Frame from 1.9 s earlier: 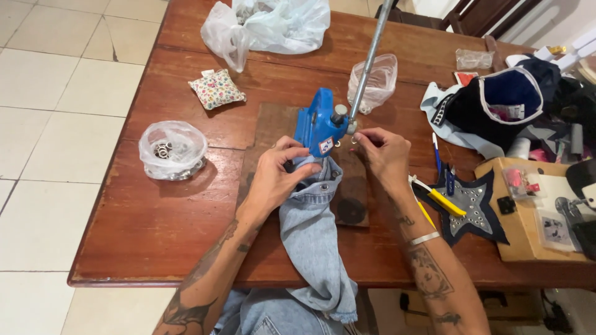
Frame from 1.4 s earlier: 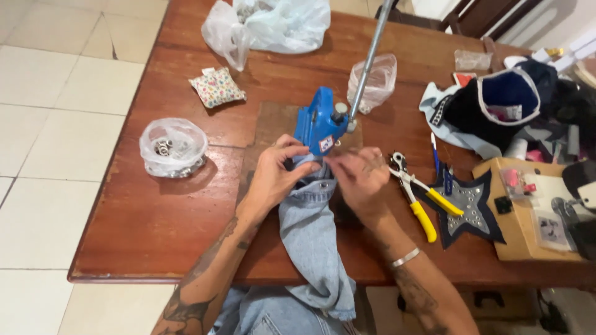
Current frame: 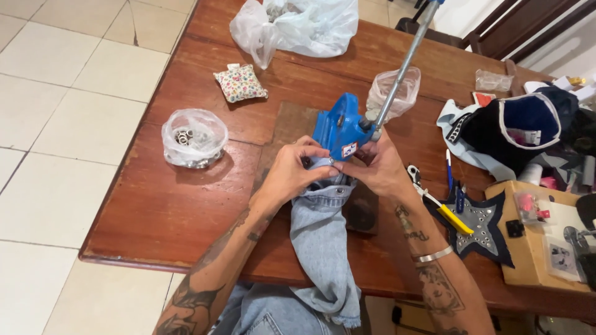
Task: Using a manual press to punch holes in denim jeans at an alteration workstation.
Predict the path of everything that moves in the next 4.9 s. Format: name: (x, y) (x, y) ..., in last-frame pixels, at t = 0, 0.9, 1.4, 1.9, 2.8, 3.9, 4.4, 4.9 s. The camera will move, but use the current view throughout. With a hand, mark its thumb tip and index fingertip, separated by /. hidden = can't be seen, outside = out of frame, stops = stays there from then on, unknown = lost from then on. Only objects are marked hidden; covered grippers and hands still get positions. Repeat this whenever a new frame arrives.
light blue denim jeans: (319, 237) (319, 235) (314, 236) (312, 253) (310, 206) stops
blue manual press with lever: (343, 128) (343, 128) (343, 131) (391, 142) (336, 145) (341, 152) (344, 151) (340, 133)
left hand: (337, 176)/(332, 159) (333, 177)/(331, 151) outside (559, 166)/(465, 225) unknown
right hand: (336, 170)/(349, 132) (328, 168)/(341, 134) (332, 167)/(348, 136) (343, 154)/(344, 130) (313, 110)/(327, 108) (319, 129)/(333, 126) (327, 123)/(341, 118) (314, 114)/(332, 94)

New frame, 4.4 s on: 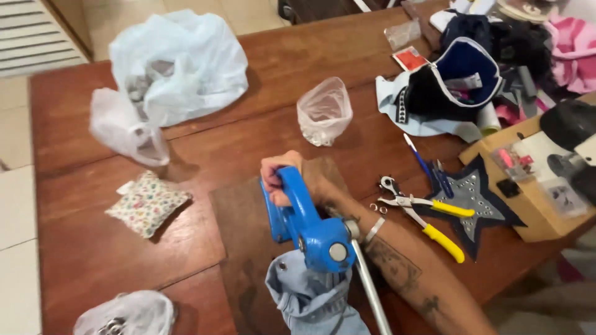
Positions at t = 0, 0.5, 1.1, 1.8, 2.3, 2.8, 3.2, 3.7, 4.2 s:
light blue denim jeans: (312, 305) (312, 305) (312, 323) outside outside outside outside outside outside
blue manual press with lever: (307, 226) (292, 224) (304, 242) stops
right hand: (269, 196)/(281, 185) (249, 204)/(255, 169) (330, 262)/(321, 263) (340, 293)/(334, 293) outside outside outside outside outside

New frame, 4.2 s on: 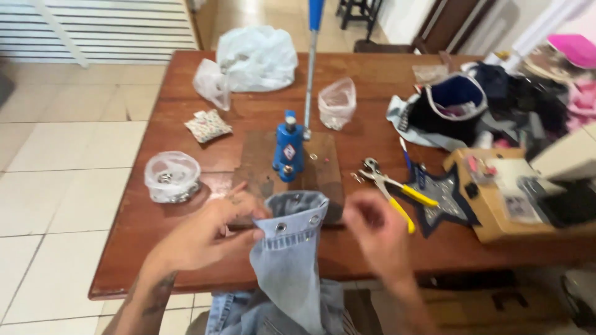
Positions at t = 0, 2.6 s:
light blue denim jeans: (289, 265) (265, 255)
left hand: (265, 233)/(268, 228) (254, 260)/(253, 249)
right hand: (347, 211)/(347, 205) (201, 140)/(200, 140)

